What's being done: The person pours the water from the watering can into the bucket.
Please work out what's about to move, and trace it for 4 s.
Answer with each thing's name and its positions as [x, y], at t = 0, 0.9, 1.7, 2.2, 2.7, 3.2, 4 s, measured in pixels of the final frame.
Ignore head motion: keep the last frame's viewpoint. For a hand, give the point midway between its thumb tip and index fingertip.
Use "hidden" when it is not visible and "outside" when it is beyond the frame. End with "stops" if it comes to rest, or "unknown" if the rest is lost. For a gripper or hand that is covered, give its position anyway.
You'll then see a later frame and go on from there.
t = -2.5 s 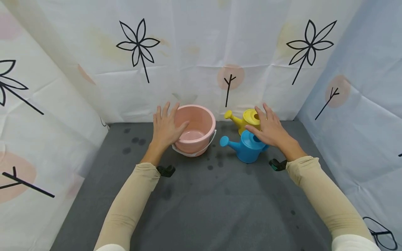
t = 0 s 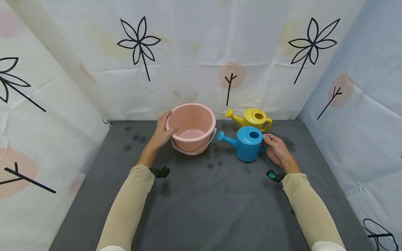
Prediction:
blue watering can: [248, 144] [251, 136] [238, 128] [239, 126] [235, 122] [234, 121] [231, 119]
right hand: [262, 137] [268, 130] [252, 120] [251, 115] [245, 110] [243, 108] [240, 106]

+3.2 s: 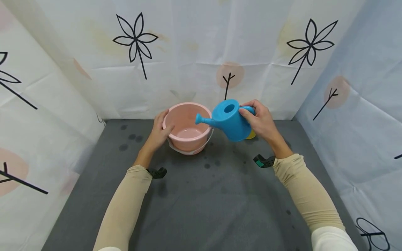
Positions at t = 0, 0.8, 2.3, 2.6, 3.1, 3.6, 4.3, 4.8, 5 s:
blue watering can: [232, 121] [229, 119] [228, 113] stops
right hand: [241, 108] [238, 106] [234, 99] [234, 99] [233, 99] stops

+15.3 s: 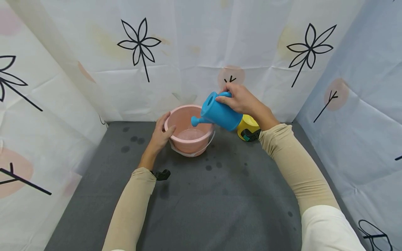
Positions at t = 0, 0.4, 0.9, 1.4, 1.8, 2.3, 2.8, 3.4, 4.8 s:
right hand: [221, 98] [220, 98] [219, 98] [218, 98] [217, 97] [218, 95] [216, 94] [217, 92] [209, 93]

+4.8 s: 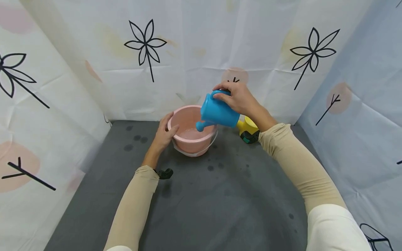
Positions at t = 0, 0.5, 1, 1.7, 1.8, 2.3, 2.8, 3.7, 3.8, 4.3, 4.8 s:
blue watering can: [220, 110] [215, 108] [214, 105] [213, 107] [213, 107] [211, 106] [211, 108] [209, 108] [209, 108] [205, 106] [207, 103]
right hand: [213, 93] [208, 90] [205, 87] [201, 91] [201, 90] [200, 89] [198, 91] [194, 93] [193, 93] [188, 91] [193, 86]

